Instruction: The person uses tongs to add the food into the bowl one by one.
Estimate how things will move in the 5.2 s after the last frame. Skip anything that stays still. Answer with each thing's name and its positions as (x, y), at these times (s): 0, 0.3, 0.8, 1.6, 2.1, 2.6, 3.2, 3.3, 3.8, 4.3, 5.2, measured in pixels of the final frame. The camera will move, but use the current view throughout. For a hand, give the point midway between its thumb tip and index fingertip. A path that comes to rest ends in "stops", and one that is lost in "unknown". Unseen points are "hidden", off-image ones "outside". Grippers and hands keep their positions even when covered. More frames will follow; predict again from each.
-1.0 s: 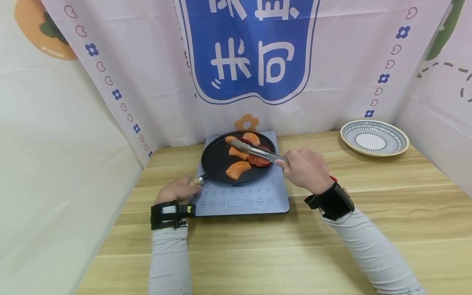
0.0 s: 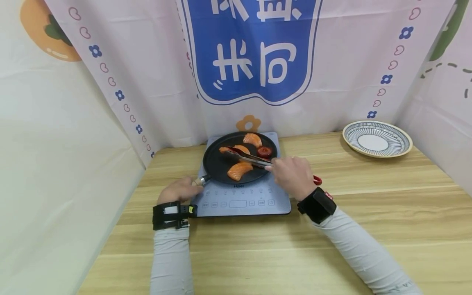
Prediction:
metal tongs with red handles: (264, 162) (263, 162) (263, 160) (262, 161) (263, 160) (272, 156) (301, 142) (306, 141) (320, 138) (324, 138) (346, 132)
right hand: (267, 172) (266, 168) (264, 163) (262, 165) (262, 165) (273, 162) (300, 151) (304, 150) (316, 146) (320, 144) (340, 140)

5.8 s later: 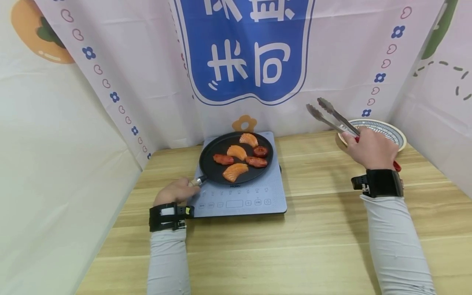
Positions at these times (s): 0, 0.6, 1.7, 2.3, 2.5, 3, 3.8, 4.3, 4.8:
metal tongs with red handles: (350, 130) (355, 133) (365, 141) (370, 145) (372, 146) (375, 148) stops
left hand: (191, 191) (192, 190) (191, 191) (192, 190) (191, 191) (192, 191) (191, 184) (215, 155) (226, 159)
right hand: (343, 137) (349, 141) (360, 148) (366, 151) (368, 150) (372, 154) (343, 134) (284, 145) (274, 157)

